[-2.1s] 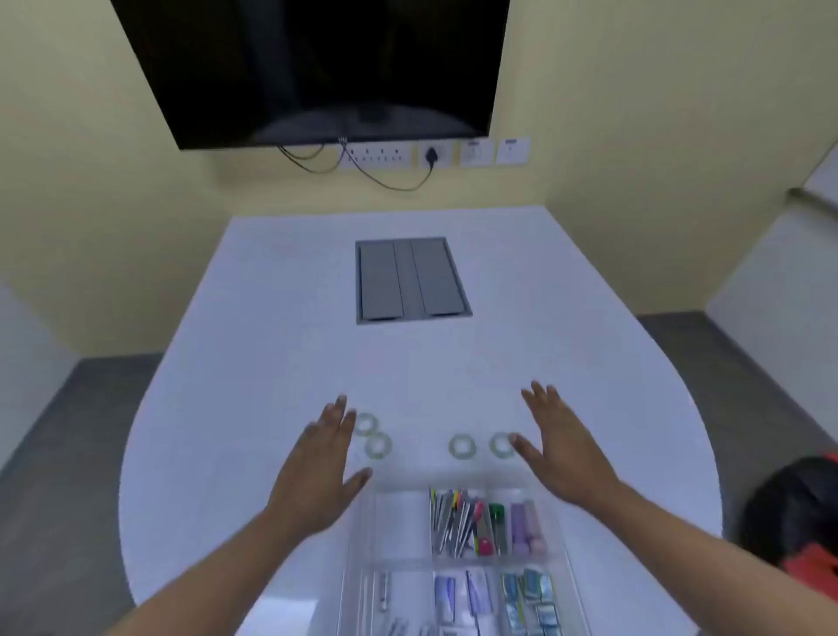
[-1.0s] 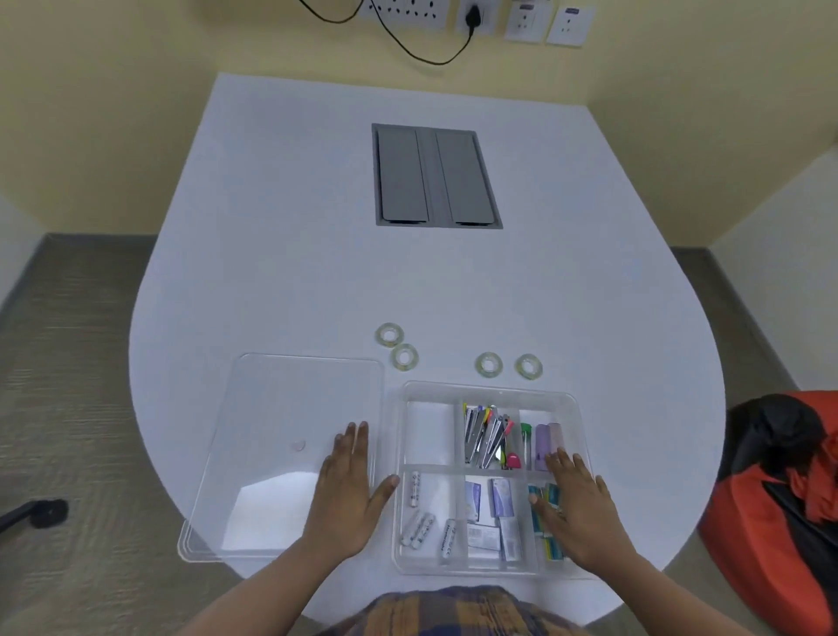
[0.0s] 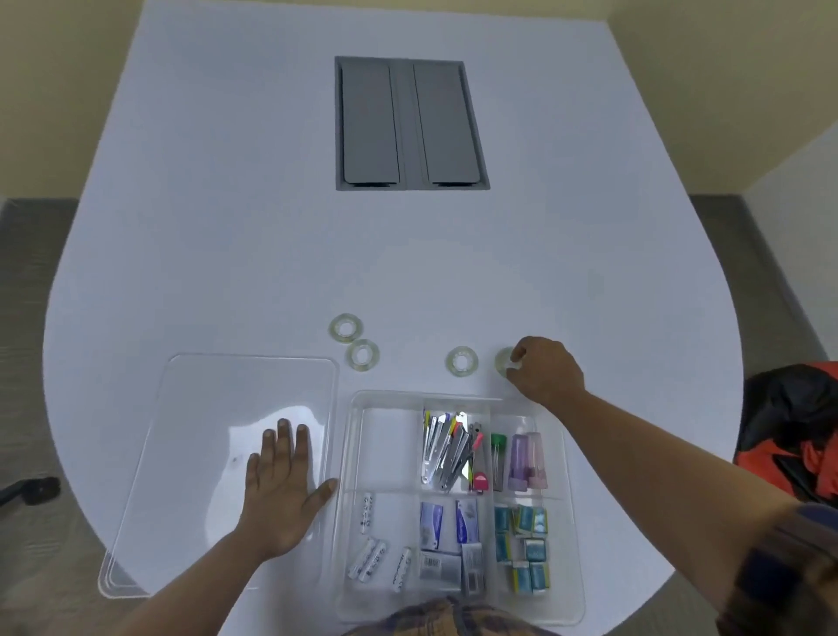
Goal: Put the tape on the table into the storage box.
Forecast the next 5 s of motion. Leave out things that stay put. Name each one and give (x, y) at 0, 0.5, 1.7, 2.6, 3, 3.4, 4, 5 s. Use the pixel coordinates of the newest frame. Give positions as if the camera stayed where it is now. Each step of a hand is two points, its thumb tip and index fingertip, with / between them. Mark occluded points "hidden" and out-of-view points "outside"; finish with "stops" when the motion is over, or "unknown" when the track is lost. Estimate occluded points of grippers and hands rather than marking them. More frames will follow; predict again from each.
clear tape roll: (508, 362) (502, 350) (392, 454) (398, 460) (398, 460) (398, 460) hidden hidden
clear tape roll: (461, 361) (461, 361) (461, 361) (464, 359) (463, 356) (427, 390) (401, 461) (400, 464)
left hand: (333, 476)/(288, 430) (332, 474)/(291, 427) (331, 476)/(293, 426) (329, 474)/(298, 430) (328, 473)/(296, 428) (330, 477)/(294, 428) (329, 482)/(292, 427) (350, 369)/(337, 350)
right hand: (511, 370)/(514, 360) (501, 365)/(501, 358) (432, 452)/(415, 459) (465, 370)/(461, 343) (461, 374)/(461, 339) (419, 413)/(425, 374) (400, 477)/(405, 439) (426, 430)/(437, 379)

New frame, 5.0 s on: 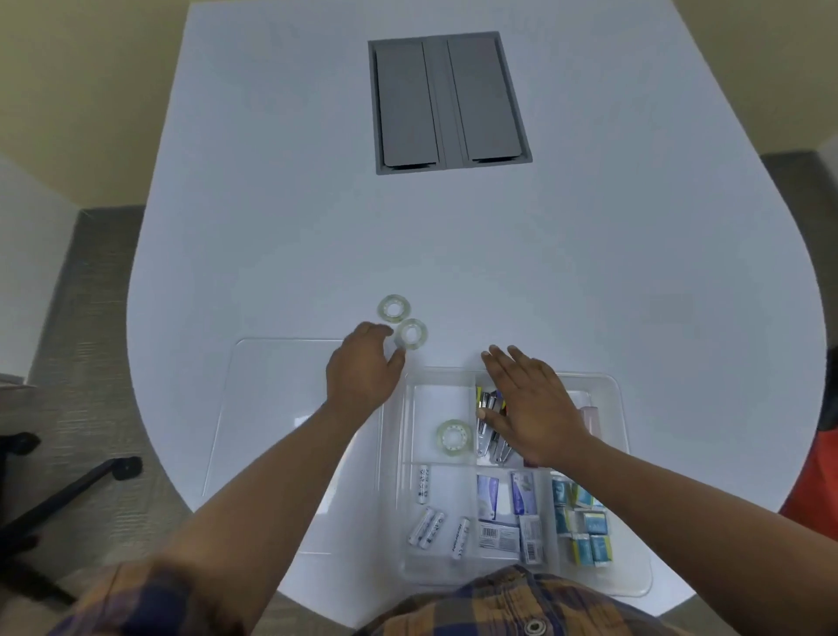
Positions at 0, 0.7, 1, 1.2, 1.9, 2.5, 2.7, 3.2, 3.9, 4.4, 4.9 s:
clear tape roll: (394, 308) (404, 306) (400, 306) (401, 303) (448, 409) (427, 423) stops
clear tape roll: (411, 333) (411, 333) (411, 333) (411, 333) (411, 333) (411, 333) (420, 328) (420, 324) (448, 394) (459, 405) (459, 405)
left hand: (402, 346)/(388, 329) (424, 319)/(403, 310) (416, 315)/(400, 323) (411, 308)/(403, 310) (460, 417)/(449, 407) (426, 340)/(416, 333) (424, 335)/(418, 318) (418, 331)/(415, 328) (448, 411)/(444, 395) (437, 419)/(435, 408) (379, 459)/(335, 415)

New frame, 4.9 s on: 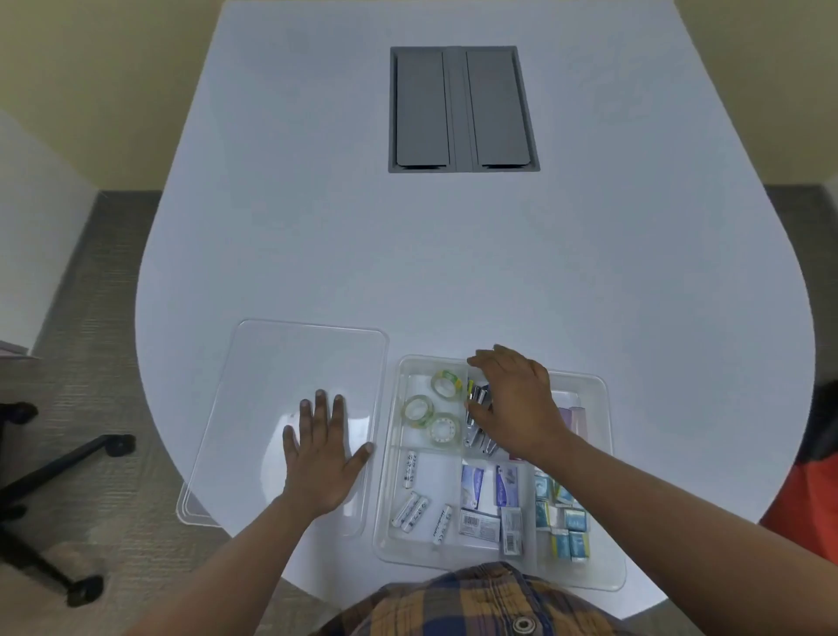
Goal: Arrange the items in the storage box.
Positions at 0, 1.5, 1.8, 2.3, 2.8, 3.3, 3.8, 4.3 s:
clear tape roll: (443, 429) (422, 438) (406, 427) (400, 417) (397, 424) (391, 439) stops
right hand: (468, 400)/(470, 358) (435, 424)/(439, 411) (431, 415)/(426, 408) (418, 396)/(429, 391) (419, 429)/(418, 392) (435, 437)/(446, 401) (443, 427)/(446, 401) (445, 433)/(455, 420)

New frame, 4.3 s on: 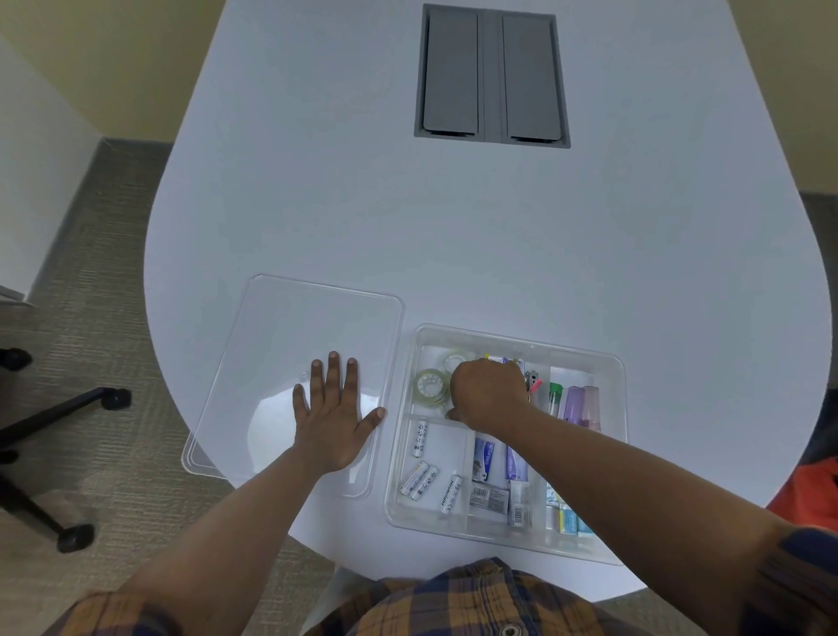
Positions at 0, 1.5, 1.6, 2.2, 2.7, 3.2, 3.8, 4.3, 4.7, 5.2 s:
clear tape roll: (431, 386) (431, 386) (431, 386) (431, 386) (431, 386) (431, 386) (440, 393) (442, 401) (449, 399) (451, 400)
right hand: (457, 403)/(469, 391) (470, 395)/(463, 387) (471, 394)/(460, 385) (476, 356)/(468, 350) (466, 365)/(468, 367) (462, 382)/(460, 374) (445, 388)/(460, 371) (457, 401)/(466, 393) (468, 392)/(461, 381) (457, 388)/(460, 366)

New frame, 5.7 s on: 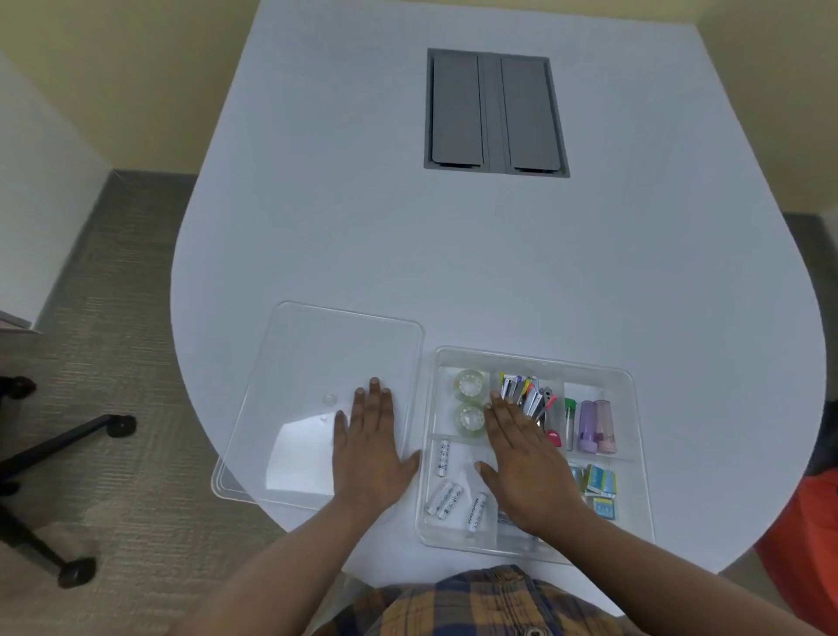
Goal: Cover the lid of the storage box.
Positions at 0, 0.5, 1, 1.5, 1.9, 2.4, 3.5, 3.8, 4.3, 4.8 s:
clear plastic lid: (323, 405) (325, 397) (355, 321) (531, 329) (626, 349) (556, 440) (528, 432) (527, 439) stops
left hand: (420, 444)/(383, 386) (379, 454)/(377, 398) (301, 412)/(330, 348) (484, 311)/(542, 278) (530, 277)/(542, 192) (443, 429)/(440, 409) (422, 408)/(428, 410) (424, 413)/(425, 400) (424, 416)/(426, 404) (453, 484)/(451, 360)
right hand: (477, 456)/(491, 401) (480, 451)/(494, 400) (506, 448)/(527, 382) (670, 349)/(682, 296) (787, 373)/(772, 362) (685, 450)/(671, 429) (632, 441)/(632, 428) (632, 454)/(631, 442) (628, 456)/(629, 453) (586, 475)/(616, 370)

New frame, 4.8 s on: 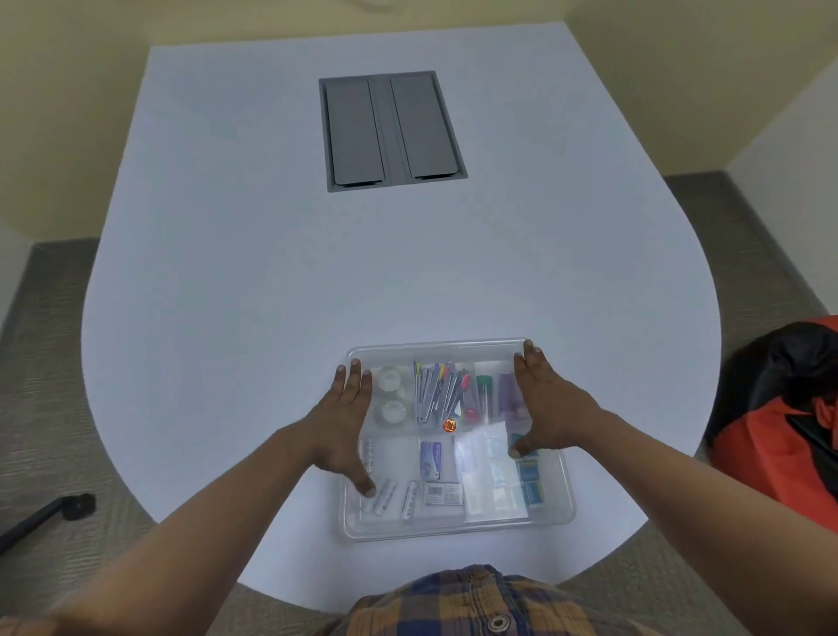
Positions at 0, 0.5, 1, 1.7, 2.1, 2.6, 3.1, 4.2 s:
clear plastic lid: (452, 434) (452, 433) (451, 430) (444, 419) (443, 401) stops
clear compartment storage box: (453, 441) (453, 441) (452, 436) (445, 425) (444, 409) stops
left hand: (378, 490)/(365, 371) (376, 504)/(368, 366) (406, 444)/(356, 344) (396, 409)/(355, 334) (367, 460)/(345, 473) (352, 479)/(338, 476) (396, 410)/(365, 361) (405, 389)/(376, 338)
right hand: (507, 453)/(521, 349) (513, 465)/(515, 349) (487, 421)/(514, 331) (484, 403)/(515, 329) (532, 444)/(552, 446) (531, 489)/(558, 477) (481, 404)/(511, 352) (480, 380)/(505, 330)

